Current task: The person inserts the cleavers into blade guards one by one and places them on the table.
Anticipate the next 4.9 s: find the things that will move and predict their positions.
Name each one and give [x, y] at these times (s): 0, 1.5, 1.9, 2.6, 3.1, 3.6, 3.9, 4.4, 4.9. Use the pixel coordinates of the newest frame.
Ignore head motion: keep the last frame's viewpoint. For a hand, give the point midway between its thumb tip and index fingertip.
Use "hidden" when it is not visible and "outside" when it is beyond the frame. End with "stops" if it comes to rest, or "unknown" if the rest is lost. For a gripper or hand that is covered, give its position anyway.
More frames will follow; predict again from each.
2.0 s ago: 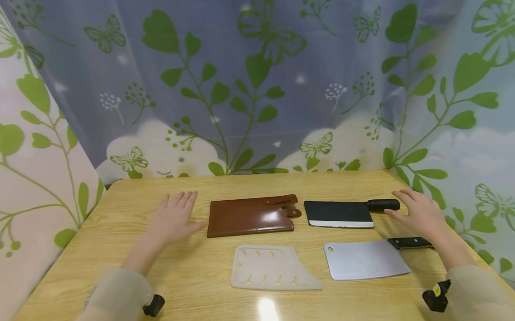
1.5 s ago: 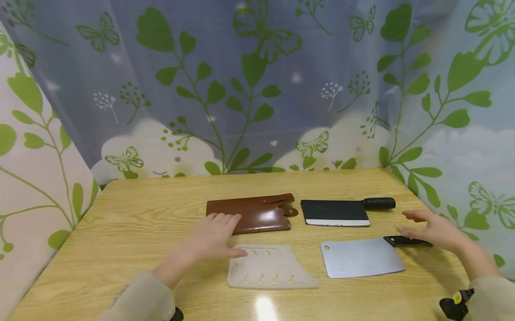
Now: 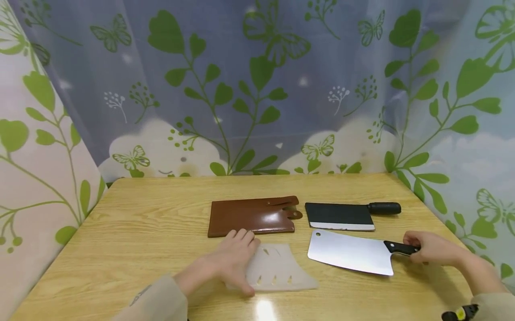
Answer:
silver cleaver with black riveted handle: [360, 253] [318, 224] [317, 224] [313, 239] [315, 251] [316, 249] [313, 253] [305, 267] [300, 266]
translucent white plastic blade guard: [270, 267] [248, 243] [247, 243] [238, 240] [239, 247] [243, 245] [243, 249] [242, 265] [239, 263]
left hand: [258, 261] [235, 238] [235, 238] [227, 235] [228, 240] [237, 237] [236, 241] [236, 251] [234, 248]
right hand: [401, 250] [354, 223] [353, 223] [348, 229] [350, 236] [351, 237] [349, 241] [340, 249] [334, 247]

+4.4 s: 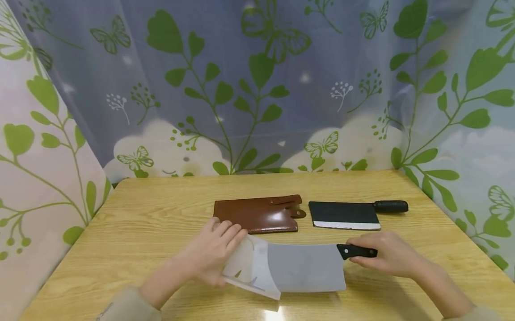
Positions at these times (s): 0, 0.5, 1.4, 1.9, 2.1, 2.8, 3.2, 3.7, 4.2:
silver cleaver with black riveted handle: [308, 267] [303, 266] [298, 256] [291, 256] [289, 254] [280, 261] [278, 258] [284, 257] [292, 253]
translucent white plastic blade guard: [244, 265] [241, 263] [238, 253] [250, 255] [249, 254] [262, 262] [265, 259] [271, 257] [282, 255]
left hand: [238, 251] [236, 248] [232, 242] [243, 244] [242, 244] [255, 252] [258, 249] [263, 248] [273, 247]
right hand: [343, 249] [338, 247] [334, 241] [326, 242] [325, 241] [310, 246] [308, 245] [314, 243] [324, 240]

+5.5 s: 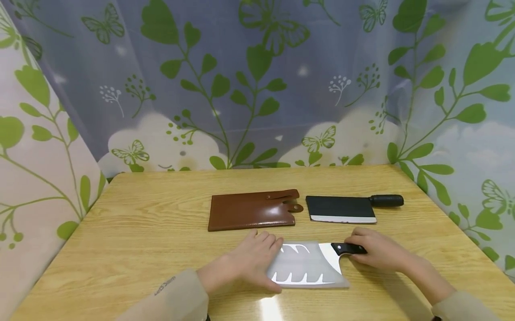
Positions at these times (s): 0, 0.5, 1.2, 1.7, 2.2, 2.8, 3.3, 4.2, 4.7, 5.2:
black-bladed cleaver: [350, 208] [350, 208] [350, 208] [350, 208] [352, 211] [355, 218] [355, 217] [338, 220] [331, 225] [333, 226]
brown leather sheath: [253, 210] [253, 210] [253, 210] [253, 210] [253, 211] [253, 213] [250, 213] [251, 218] [257, 218] [264, 221]
left hand: [281, 258] [275, 238] [243, 207] [241, 209] [240, 211] [241, 211] [236, 212] stops
right hand: [342, 246] [345, 236] [370, 205] [371, 202] [369, 204] [376, 218] [380, 216] [365, 215] [358, 216] [350, 214]

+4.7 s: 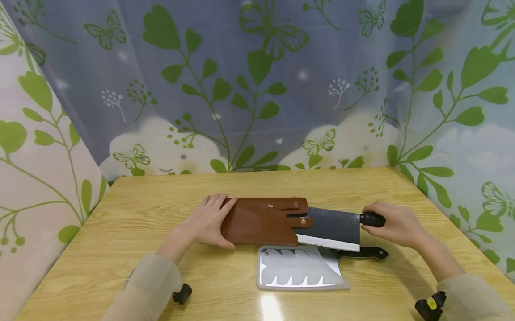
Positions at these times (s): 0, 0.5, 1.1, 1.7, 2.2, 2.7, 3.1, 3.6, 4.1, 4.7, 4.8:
black-bladed cleaver: [332, 227] [334, 229] [334, 226] [333, 226] [335, 221] [340, 223] [342, 220] stops
brown leather sheath: [257, 221] [264, 224] [273, 227] [271, 230] [274, 230] [274, 232] [276, 231] [279, 232] [282, 234] [277, 231] [276, 231]
right hand: [358, 218] [350, 216] [341, 217] [341, 220] [339, 216] [338, 221] [336, 219] [334, 219] [332, 218] [336, 216] [336, 214]

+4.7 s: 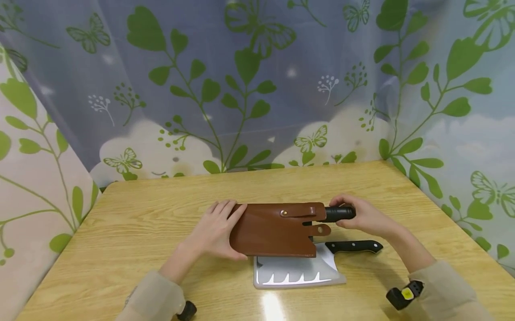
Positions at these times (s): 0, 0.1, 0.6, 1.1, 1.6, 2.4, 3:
black-bladed cleaver: [336, 214] [336, 213] [338, 211] [341, 210] [343, 209] [352, 200] [351, 198]
brown leather sheath: [271, 229] [270, 229] [272, 229] [278, 230] [280, 229] [293, 217] [298, 215]
left hand: [248, 226] [247, 226] [247, 226] [252, 227] [255, 226] [272, 214] [279, 212]
right hand: [329, 212] [329, 210] [330, 209] [326, 209] [327, 210] [339, 200] [340, 198]

